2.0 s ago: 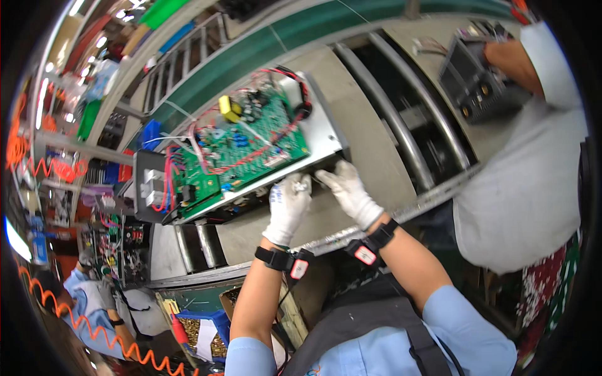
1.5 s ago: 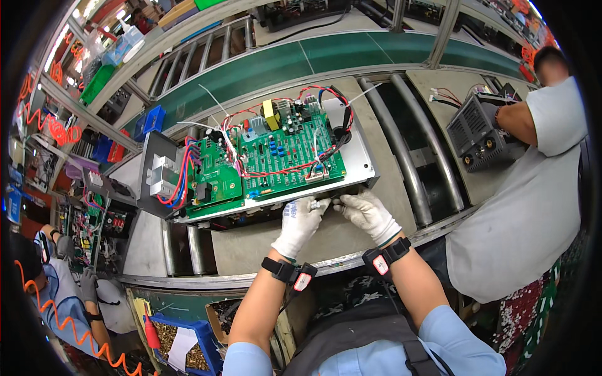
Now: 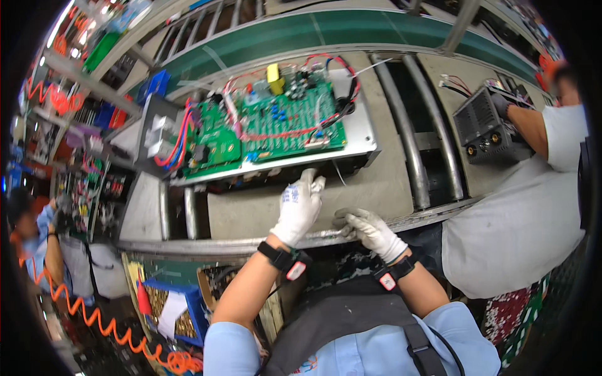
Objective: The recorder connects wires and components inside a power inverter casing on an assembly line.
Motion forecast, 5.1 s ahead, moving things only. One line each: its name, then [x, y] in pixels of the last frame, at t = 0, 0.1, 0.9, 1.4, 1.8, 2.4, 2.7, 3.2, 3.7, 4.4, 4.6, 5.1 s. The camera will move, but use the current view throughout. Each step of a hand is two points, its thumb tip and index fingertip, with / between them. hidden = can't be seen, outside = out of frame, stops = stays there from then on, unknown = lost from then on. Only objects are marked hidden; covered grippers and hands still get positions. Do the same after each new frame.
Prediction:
inverter chassis with green circuit boards: [263, 127] [263, 127] [263, 127] [263, 127] [263, 127] [248, 118] [249, 116] [243, 115] [239, 124] [182, 208] [188, 212] [188, 212]
left hand: [316, 185]/[313, 181] [313, 204]/[314, 202] [202, 371]/[201, 362] [219, 318]/[181, 313] [161, 190]/[150, 185] [184, 150]/[194, 150] [191, 139]/[197, 134] [194, 138]/[183, 131] [242, 209]/[244, 197] [253, 364]/[237, 358] outside outside
right hand: [346, 217]/[335, 215] [343, 228]/[333, 223] [236, 320]/[233, 313] [348, 214]/[347, 211] [380, 117]/[371, 120] [358, 103]/[355, 98] [364, 105]/[360, 106] [354, 101]/[350, 106] [340, 140]/[337, 137] [205, 246]/[197, 244] [252, 344]/[236, 339] outside/[247, 368]

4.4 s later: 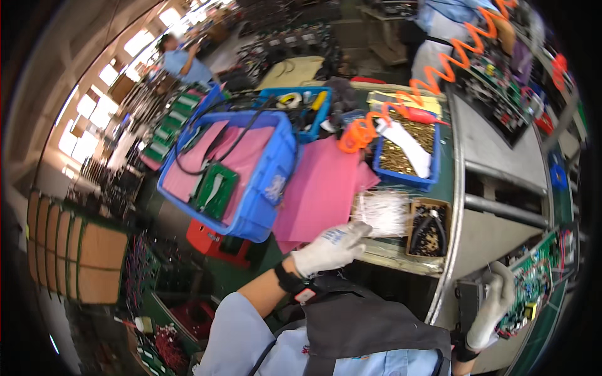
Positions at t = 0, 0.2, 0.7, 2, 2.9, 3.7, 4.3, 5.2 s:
inverter chassis with green circuit boards: [522, 287] [518, 288] [518, 288] [531, 290] [537, 278] stops
control panel with blue knobs and ribbon cable: [214, 191] [214, 191] [214, 191] [429, 319] [422, 315] [423, 331] [445, 327] [443, 329]
left hand: [361, 246]/[366, 225] [247, 190]/[245, 179] [207, 176]/[208, 172] [502, 295]/[531, 265] [484, 264]/[490, 251] [469, 284]/[492, 274] [503, 301]/[520, 296] [508, 311]/[509, 308]
right hand: [495, 285]/[496, 272] [397, 271]/[402, 251] [343, 244]/[355, 234] [467, 359]/[464, 344] [475, 350]/[466, 337] [485, 302]/[487, 298] [504, 310]/[504, 313] [503, 319]/[515, 309]

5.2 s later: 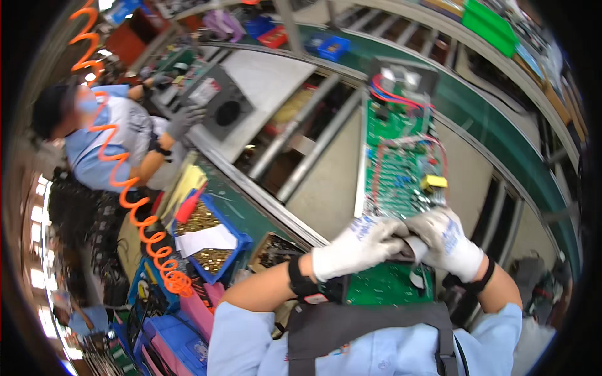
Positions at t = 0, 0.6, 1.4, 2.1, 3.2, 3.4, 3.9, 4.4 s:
control panel with blue knobs and ribbon cable: [390, 282] [387, 282] [380, 283] [368, 268] [397, 247] [390, 263] [406, 248] [416, 219]
left hand: [399, 244]/[400, 232] [343, 275]/[352, 247] [350, 267]/[356, 246] [348, 272]/[356, 248] [346, 245]/[342, 227] [340, 250]/[331, 228] [368, 254]/[362, 245] [269, 258]/[269, 256]
right hand: [407, 246]/[406, 228] [404, 232]/[403, 229] [408, 223]/[399, 217] [397, 236]/[401, 218] [410, 259]/[425, 224] [410, 254]/[425, 222] [439, 240]/[440, 224] [440, 227]/[451, 213]

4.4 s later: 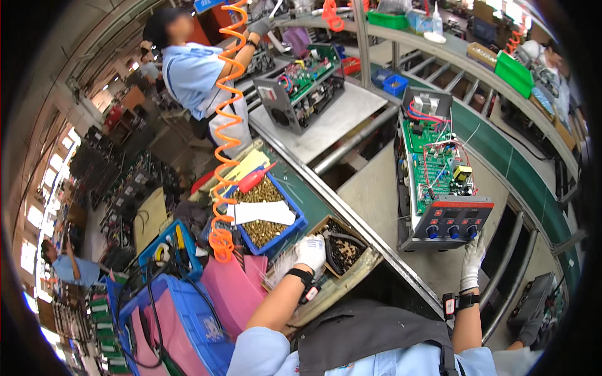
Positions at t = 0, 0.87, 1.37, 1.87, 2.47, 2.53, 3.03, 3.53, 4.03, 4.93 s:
orange and black cordless screwdriver: hidden hidden hidden hidden [328, 286] [344, 294] [390, 318] [385, 330] [411, 329] [404, 337]
pink foam sheet: [235, 287] [235, 287] [248, 303] [250, 296] stops
left hand: [317, 245]/[316, 245] [261, 296]/[261, 293] [236, 316]/[236, 314] [254, 312]/[255, 312] [250, 303]/[251, 301] [265, 289]/[265, 286] [334, 208]/[341, 214] [363, 224]/[364, 228] [394, 222]/[391, 226] [403, 239]/[400, 243]
right hand: [468, 240]/[478, 229] [367, 285]/[364, 282] [274, 272]/[272, 268] [258, 251]/[261, 250] [322, 261]/[314, 267] [343, 280]/[334, 275] [377, 347]/[394, 294] [367, 358]/[400, 314] [396, 359]/[419, 315] [387, 359]/[422, 324]

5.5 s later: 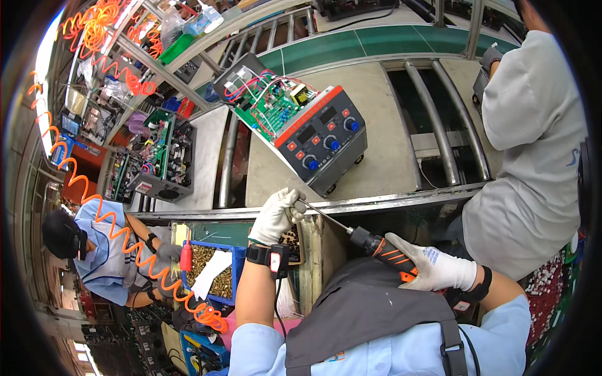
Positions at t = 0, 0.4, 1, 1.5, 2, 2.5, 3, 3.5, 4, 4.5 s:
orange and black cordless screwdriver: [388, 256] [388, 257] [387, 246] [388, 246] [382, 245] [388, 260] [354, 256] [346, 266] [367, 254] [359, 268]
left hand: [293, 191]/[299, 196] [294, 188]/[299, 189] [301, 164]/[294, 156] [304, 163]/[297, 157] [303, 164]/[295, 154] [285, 178]/[276, 167] [246, 323]/[248, 321] [269, 253]/[269, 253] [273, 258]/[266, 257] [245, 245]/[252, 251]
right hand: [402, 287]/[391, 234] [404, 290]/[384, 240] [391, 286]/[389, 229] [394, 284]/[388, 231] [391, 281]/[380, 238] [397, 287]/[388, 241] [376, 286]/[350, 245] [365, 298]/[343, 249] [383, 284]/[366, 238] [378, 296]/[353, 251]

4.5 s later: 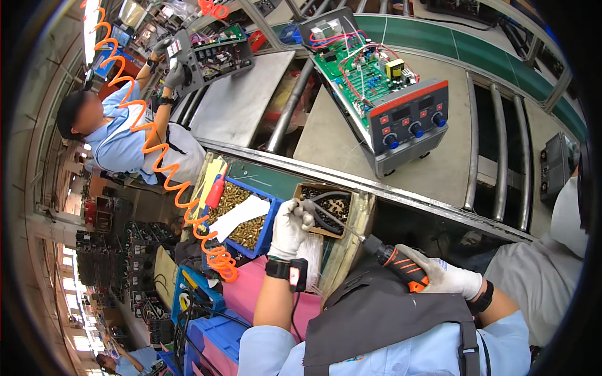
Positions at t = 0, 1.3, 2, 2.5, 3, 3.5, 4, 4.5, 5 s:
orange and black cordless screwdriver: [401, 265] [468, 249] [476, 230] [478, 220] [465, 238] [408, 248] [404, 248] [459, 219] [460, 214]
left hand: [290, 200]/[295, 209] [406, 125]/[392, 73] [412, 118]/[416, 67] [412, 119]/[414, 70] [394, 117]/[395, 69] [363, 243]/[371, 215] [336, 200]/[348, 196] [427, 143]/[425, 145] [422, 138]/[422, 142]
right hand: [407, 299]/[400, 246] [452, 283]/[472, 228] [468, 259]/[473, 209] [477, 253]/[473, 207] [460, 269]/[462, 218] [426, 276]/[398, 231] [415, 289]/[405, 228] [455, 253]/[461, 202] [456, 247]/[459, 198]

